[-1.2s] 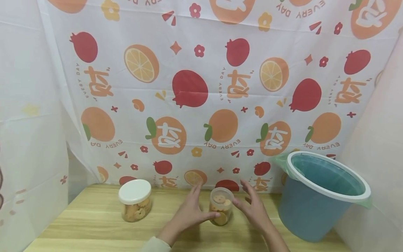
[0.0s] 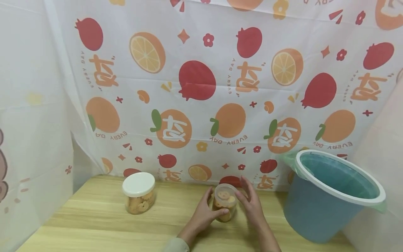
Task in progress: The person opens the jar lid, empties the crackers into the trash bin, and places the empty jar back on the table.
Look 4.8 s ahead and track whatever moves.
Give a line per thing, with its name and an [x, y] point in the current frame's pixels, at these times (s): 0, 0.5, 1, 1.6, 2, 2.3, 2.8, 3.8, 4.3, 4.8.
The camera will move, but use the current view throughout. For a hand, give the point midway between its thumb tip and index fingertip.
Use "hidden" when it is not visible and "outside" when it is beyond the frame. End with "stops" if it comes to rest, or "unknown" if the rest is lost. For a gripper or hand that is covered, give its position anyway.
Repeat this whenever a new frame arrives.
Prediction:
right hand: [230, 184] [226, 183] [221, 184] [216, 191] [215, 189] [221, 187] [222, 193] [214, 189] [219, 190] [223, 194]

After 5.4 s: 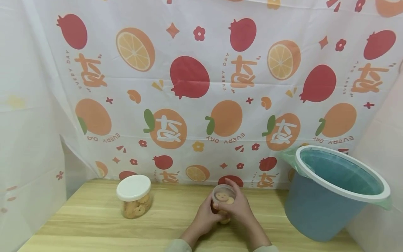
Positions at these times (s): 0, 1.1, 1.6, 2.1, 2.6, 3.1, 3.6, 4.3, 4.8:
right hand: [209, 191] [216, 195] [213, 195] [213, 195] [220, 191] [225, 191] [220, 192] [218, 198] [219, 198]

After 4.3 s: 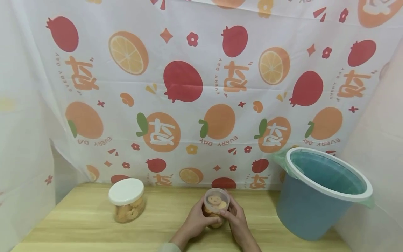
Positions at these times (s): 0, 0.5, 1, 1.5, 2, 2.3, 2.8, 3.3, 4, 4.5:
right hand: [212, 200] [212, 200] [212, 200] [223, 191] [211, 194] [210, 195] [211, 196] [209, 196] stops

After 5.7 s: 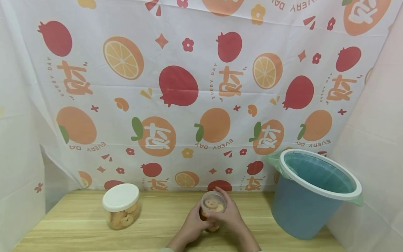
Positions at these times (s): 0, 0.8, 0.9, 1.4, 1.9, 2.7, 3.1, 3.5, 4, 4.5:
right hand: [201, 200] [209, 202] [210, 202] [207, 201] [201, 199] [208, 200] [206, 200] [205, 200] stops

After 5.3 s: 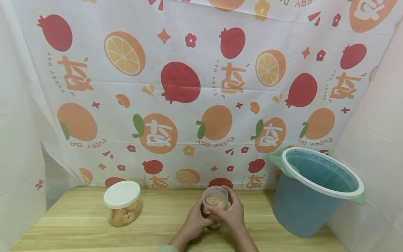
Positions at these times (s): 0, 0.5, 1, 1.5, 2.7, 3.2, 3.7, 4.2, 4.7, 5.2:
translucent round jar lid: [215, 197] [226, 192] [241, 197] [241, 204] [240, 211] stops
right hand: [205, 196] [217, 190] [231, 196] [232, 202] [229, 211] [229, 212] [230, 209] [238, 199] [273, 186] [321, 171]

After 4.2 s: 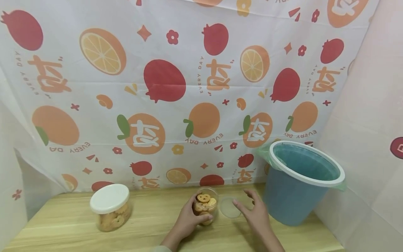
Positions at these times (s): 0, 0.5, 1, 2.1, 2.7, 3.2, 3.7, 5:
small clear jar of crackers: [205, 206] [205, 206] [205, 206] [205, 206] [204, 206] [212, 193] [237, 165] [265, 138]
left hand: [195, 204] [195, 204] [195, 204] [195, 204] [195, 204] [205, 191] [229, 167] [259, 138]
right hand: [228, 195] [261, 180] [306, 163] [323, 167] stops

